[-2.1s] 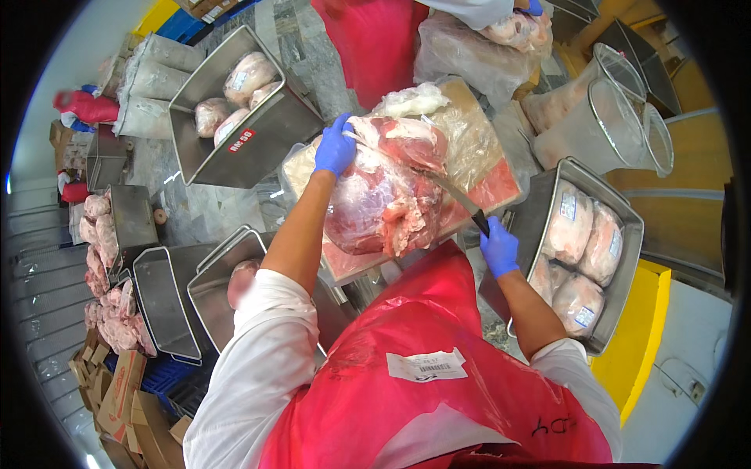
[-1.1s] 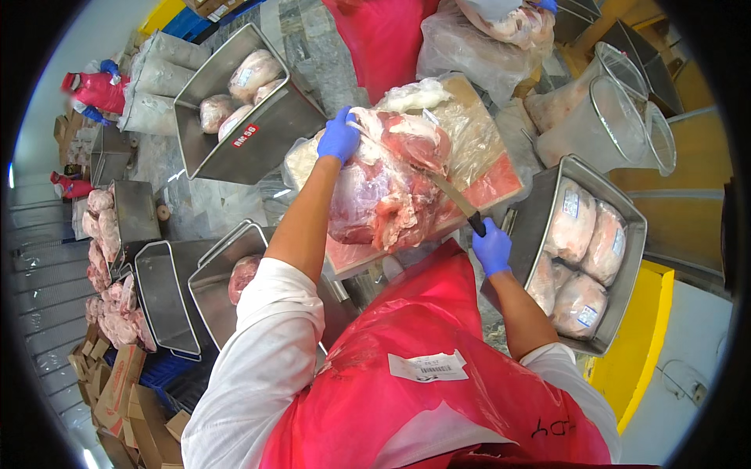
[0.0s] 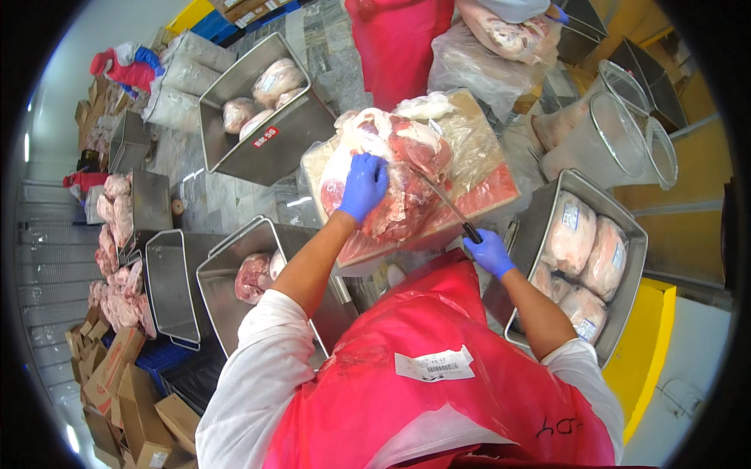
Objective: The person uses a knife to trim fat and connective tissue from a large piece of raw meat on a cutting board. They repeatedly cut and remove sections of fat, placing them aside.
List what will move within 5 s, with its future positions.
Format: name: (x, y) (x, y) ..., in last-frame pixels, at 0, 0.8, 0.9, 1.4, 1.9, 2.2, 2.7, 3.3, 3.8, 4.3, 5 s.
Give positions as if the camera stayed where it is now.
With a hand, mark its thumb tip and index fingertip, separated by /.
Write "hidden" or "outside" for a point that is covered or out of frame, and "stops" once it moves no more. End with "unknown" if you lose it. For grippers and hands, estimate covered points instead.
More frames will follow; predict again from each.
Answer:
black-handled butcher knife: (447, 203) (470, 225) (473, 224) (474, 219) (458, 199) (465, 189) (465, 187) (459, 196) (459, 211) (463, 196) (457, 224)
left hand: (382, 169)/(382, 166) (400, 162)/(398, 160) (401, 159)/(400, 158) (396, 147)/(394, 148) (395, 149)/(393, 148) (394, 136)/(393, 130) (373, 122)/(367, 111) (377, 125)/(365, 119) (361, 126)/(354, 127) (355, 122)/(352, 126) (362, 127)/(358, 131)
right hand: (464, 240)/(470, 243) (497, 266)/(506, 265) (498, 266)/(508, 266) (494, 260)/(505, 261) (481, 236)/(492, 230) (491, 218)/(501, 215) (496, 209)/(508, 210) (484, 218)/(494, 219) (474, 236)/(486, 233) (481, 223)/(491, 218) (471, 249)/(475, 246)

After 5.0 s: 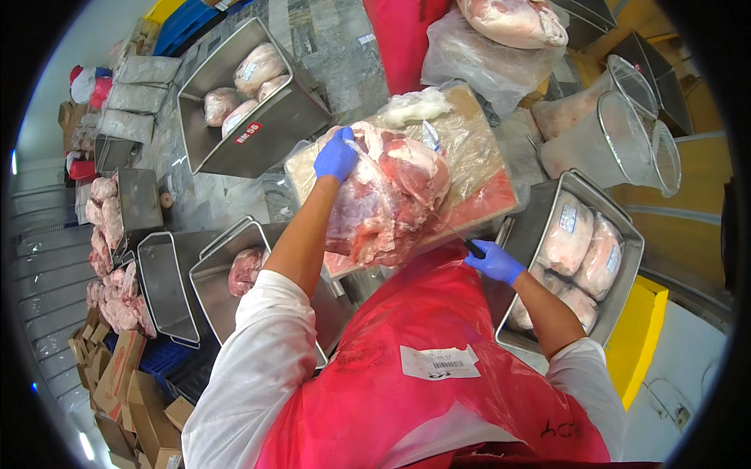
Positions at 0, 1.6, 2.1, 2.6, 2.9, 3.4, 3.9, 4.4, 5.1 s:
black-handled butcher knife: (452, 232) (453, 197) (448, 187) (463, 211) (453, 194) (459, 204) (448, 184) (450, 202) (458, 223)
metal meat hook: (356, 147) (354, 151) (355, 145) (352, 154) (343, 148) (350, 153) (335, 148) hidden hidden
left hand: (349, 130)/(345, 132) (345, 140)/(342, 127) (347, 133)/(349, 125) (346, 137)/(349, 130) (337, 133)/(341, 128) (341, 137)/(346, 133) (327, 133)/(331, 131) (375, 180)/(367, 176) (383, 186)/(384, 183)
right hand: (465, 259)/(470, 254) (491, 228)/(502, 218) (472, 202)/(499, 208) (481, 234)/(491, 229) (473, 216)/(483, 210) (480, 225)/(487, 221) (472, 201)/(474, 194) (482, 235)/(489, 224) (487, 259)/(489, 236)

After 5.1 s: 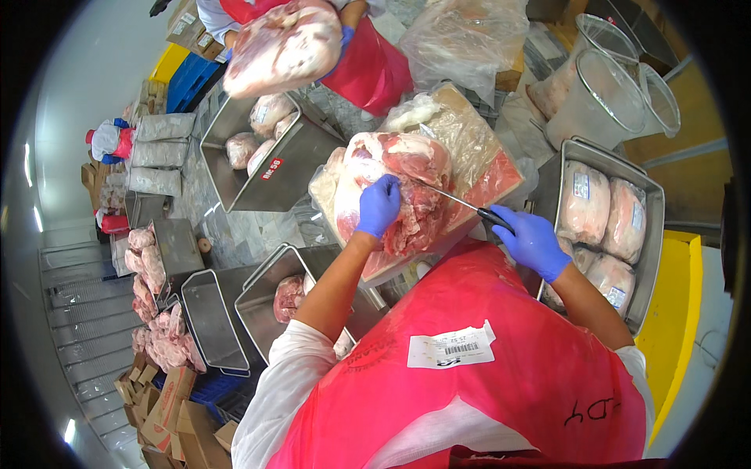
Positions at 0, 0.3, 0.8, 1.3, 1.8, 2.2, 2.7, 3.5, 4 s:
black-handled butcher knife: (464, 203) (462, 214) (447, 220) (430, 181) (440, 150) (444, 172) (431, 178) (436, 144) (460, 161)
left hand: (395, 187)/(396, 185) (398, 188)/(400, 182) (405, 187)/(406, 179) (404, 194)/(403, 186) (402, 200)/(401, 192) (400, 198)/(399, 191) (409, 183)/(405, 185) (399, 184)/(398, 184) (373, 173)/(378, 174)
right hand: (497, 230)/(495, 209) (502, 250)/(488, 224) (482, 255)/(463, 221) (465, 188)/(449, 180) (479, 131)/(460, 135) (498, 180)/(475, 165) (477, 198)/(464, 176) (466, 130)/(474, 136) (506, 170)/(490, 155)

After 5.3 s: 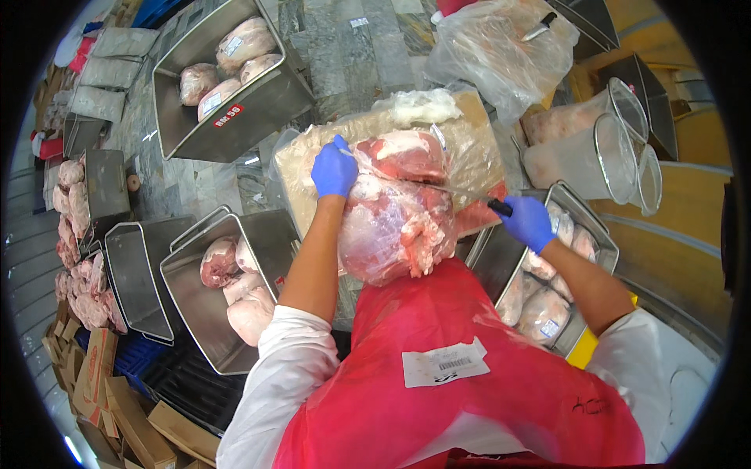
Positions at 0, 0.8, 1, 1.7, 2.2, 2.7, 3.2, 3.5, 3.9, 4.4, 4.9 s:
black-handled butcher knife: (467, 197) (448, 188) (461, 209) (447, 233) (438, 231) (431, 222) (439, 235) (438, 235) (460, 260) (442, 253) (402, 224)
large raw pork leg: (397, 205) (371, 201) (379, 202) (391, 202) (389, 194) (394, 193) (395, 180) (393, 183) (390, 191) (391, 185) (386, 189)
metal meat hook: (352, 155) (322, 146) (335, 143) (362, 200) hidden hidden hidden hidden hidden hidden hidden
left hand: (339, 137)/(339, 152) (316, 130)/(316, 140) (329, 124)/(327, 135) (373, 175)/(381, 185) (392, 188)/(382, 186) (382, 183)/(385, 187) (388, 180)/(386, 188) (393, 187)/(397, 191) (403, 190)/(400, 188) (408, 191)/(405, 188) (412, 198)/(408, 198)
right hand: (501, 211)/(506, 211) (475, 206)/(481, 203) (478, 240)/(491, 240) (456, 275)/(465, 277) (441, 264)/(446, 265) (438, 246)/(441, 247) (436, 261)/(446, 268) (442, 271)/(451, 268) (479, 312)/(484, 285) (471, 299)/(468, 264) (448, 241)/(454, 239)

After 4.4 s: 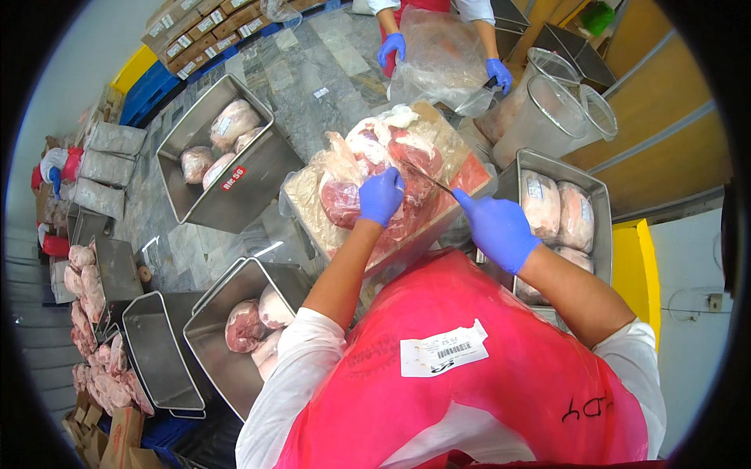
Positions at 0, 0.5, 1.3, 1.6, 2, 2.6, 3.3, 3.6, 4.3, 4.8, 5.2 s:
black-handled butcher knife: (434, 181) (391, 158) (440, 143) (474, 155) (483, 182) (448, 164) (454, 157) stops
metal meat hook: hidden hidden (385, 213) (337, 204) (295, 142) (246, 124) (280, 190) (299, 207) hidden hidden hidden
clear plastic meat wrapper: (326, 170) (326, 170) (326, 170) (326, 170) (326, 170) (301, 164) (302, 187) (309, 185) (319, 211) (331, 213) (328, 219)
left hand: (398, 178)/(395, 180) (402, 181)/(400, 185) (386, 200)/(384, 199) (334, 184)/(336, 184) (292, 154)/(295, 153) (237, 150)/(243, 150) (274, 198)/(275, 200) (307, 201)/(305, 198) (346, 231)/(344, 231) (384, 239)/(382, 238) (371, 239)/(372, 236)
right hand: (478, 220)/(461, 191) (432, 163)/(438, 166) (477, 146)/(458, 138) (517, 183)/(504, 173) (508, 213)/(503, 201) (469, 193)/(470, 176) (366, 192)/(347, 164) (383, 221)/(355, 198) (411, 199)/(385, 156) (419, 190)/(386, 154) (404, 169)/(385, 141)

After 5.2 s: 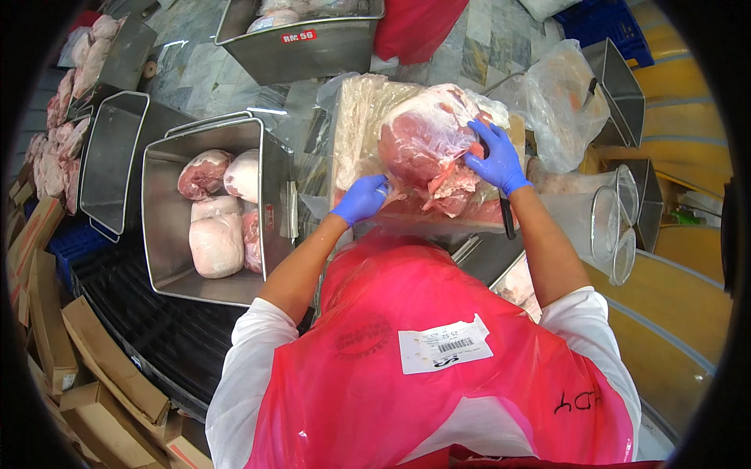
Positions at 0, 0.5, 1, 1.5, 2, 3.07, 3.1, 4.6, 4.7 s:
black-handled butcher knife: (506, 211) (506, 211) (506, 211) (506, 211) (506, 211) hidden hidden (503, 197) (503, 189)
large raw pork leg: (440, 147) (432, 150) (447, 140) (425, 140) (418, 140) (459, 145) (461, 146) (410, 146) (410, 145)
metal meat hook: hidden (377, 171) (376, 159) (321, 116) (327, 122) (418, 108) (420, 109) (357, 96) (360, 93)
clear plastic meat wrapper: (360, 138) (383, 179) (403, 169) (376, 139) (390, 121) (432, 122) (437, 127) (383, 88) (384, 87)
left hand: (385, 189)/(387, 186) (385, 164)/(394, 166) (395, 155)/(398, 157) (343, 144)/(342, 139) (363, 107)/(375, 99) (424, 103)/(433, 108) (428, 103)/(436, 108) (359, 96)/(361, 102) (362, 93)/(364, 99)
right hand: (466, 159)/(472, 122) (470, 140)/(459, 139) (478, 134)/(465, 138) (470, 137)/(453, 143) (466, 146)/(452, 148) (483, 151)/(467, 150) (482, 155)/(467, 151) (506, 234)/(507, 233) (511, 222)/(512, 219)

